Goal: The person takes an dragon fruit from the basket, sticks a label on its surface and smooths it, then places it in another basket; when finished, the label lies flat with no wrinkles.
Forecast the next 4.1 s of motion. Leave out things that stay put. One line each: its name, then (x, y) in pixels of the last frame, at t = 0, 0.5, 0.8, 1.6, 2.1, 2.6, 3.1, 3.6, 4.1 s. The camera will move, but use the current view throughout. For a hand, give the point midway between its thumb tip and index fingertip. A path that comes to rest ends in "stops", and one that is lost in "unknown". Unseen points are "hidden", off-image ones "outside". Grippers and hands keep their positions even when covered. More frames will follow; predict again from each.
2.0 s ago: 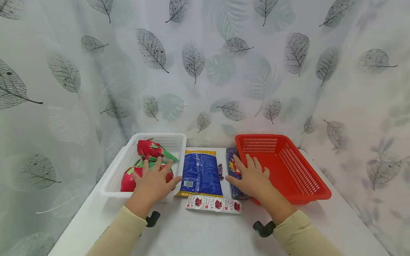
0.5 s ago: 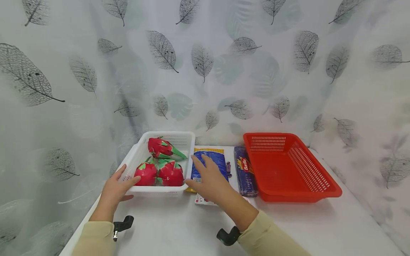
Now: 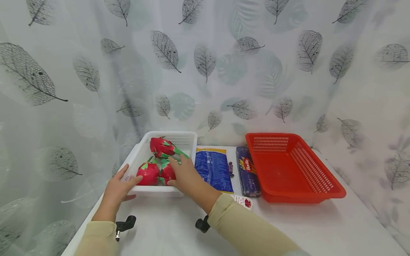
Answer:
red dragon fruit with green tips: (167, 173) (167, 173) (173, 175) (172, 174) (172, 172) (173, 171) (172, 169) (178, 165) (206, 168)
right hand: (169, 171) (164, 173) (164, 175) (168, 177) (169, 176) (168, 172) (168, 167) (176, 162) (199, 162)

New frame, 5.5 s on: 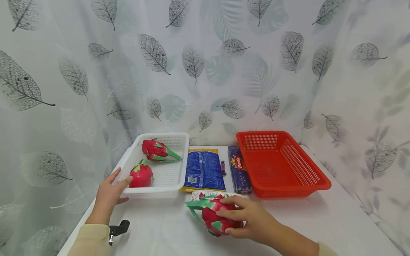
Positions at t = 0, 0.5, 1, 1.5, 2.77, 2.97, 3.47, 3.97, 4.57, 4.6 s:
red dragon fruit with green tips: (218, 215) (219, 223) stops
white sticker with a dragon fruit picture: (237, 199) (237, 199) (237, 199) (237, 199) (237, 199) (237, 199) (233, 199) (229, 200) (228, 189) (226, 189)
left hand: (126, 173) (126, 172) (126, 172) (126, 172) (140, 163) (177, 168) (221, 190) (226, 202) (224, 193) (224, 192)
right hand: (222, 225) (223, 230) (224, 235) (221, 236) (235, 200) (235, 204) (233, 211) (231, 217) stops

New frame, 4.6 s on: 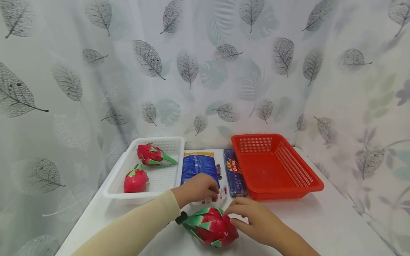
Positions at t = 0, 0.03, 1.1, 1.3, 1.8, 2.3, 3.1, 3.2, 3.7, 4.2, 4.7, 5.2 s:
white strip of label backing paper: (216, 198) (216, 199) (216, 194) (216, 195) (217, 198) (213, 196) (209, 187) (211, 189) (221, 203) stops
white sticker with a dragon fruit picture: (224, 192) (221, 191) (222, 185) (222, 186) (220, 190) (218, 187) (227, 183) (228, 185) (229, 187) (229, 199) (225, 223) (229, 215)
left hand: (220, 196) (220, 195) (220, 187) (221, 189) (222, 190) (217, 186) (211, 180) (212, 182) (221, 195) (221, 228) (220, 222) (219, 223)
right hand: (228, 221) (228, 221) (228, 175) (227, 177) (223, 184) (225, 185) (234, 180) (234, 180) (236, 182) (232, 194) (220, 213) (225, 204)

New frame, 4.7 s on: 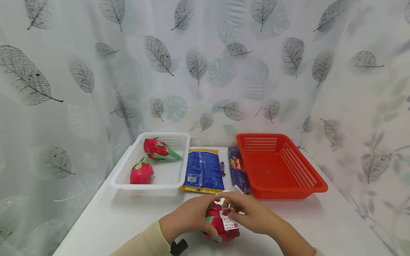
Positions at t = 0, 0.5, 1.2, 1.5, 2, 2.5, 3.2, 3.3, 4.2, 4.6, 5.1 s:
white sticker with a dragon fruit picture: (229, 218) (233, 211) (224, 220) (225, 221) (227, 221) (224, 220) (224, 222) (224, 223) (225, 223) (222, 219) (221, 225)
right hand: (223, 208) (229, 200) (219, 218) (225, 216) (225, 213) (217, 210) (217, 210) (217, 210) (217, 212) (216, 217) (216, 232)

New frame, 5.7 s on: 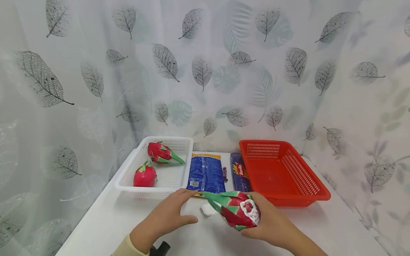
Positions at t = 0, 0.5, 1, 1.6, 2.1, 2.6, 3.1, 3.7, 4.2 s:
red dragon fruit with green tips: (238, 210) (267, 167) (271, 165) (261, 174) (262, 179) stops
white sticker with a dragon fruit picture: (250, 210) (281, 170) (281, 166) (268, 173) (268, 179) stops
left hand: (202, 207) (223, 212) (260, 184) (261, 185) (261, 185) (261, 185) (261, 185) (261, 186) (245, 184)
right hand: (243, 213) (273, 174) (276, 163) (263, 173) (264, 180) (265, 181) (266, 181) (264, 180) (264, 174)

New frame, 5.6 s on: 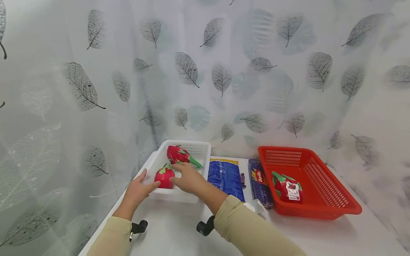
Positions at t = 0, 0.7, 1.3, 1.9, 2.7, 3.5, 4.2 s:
red dragon fruit with green tips: (165, 178) (163, 177) (170, 176) (171, 175) (186, 160) (260, 212) (270, 242)
right hand: (171, 173) (162, 176) (165, 178) (168, 181) (182, 166) (259, 224) (264, 241)

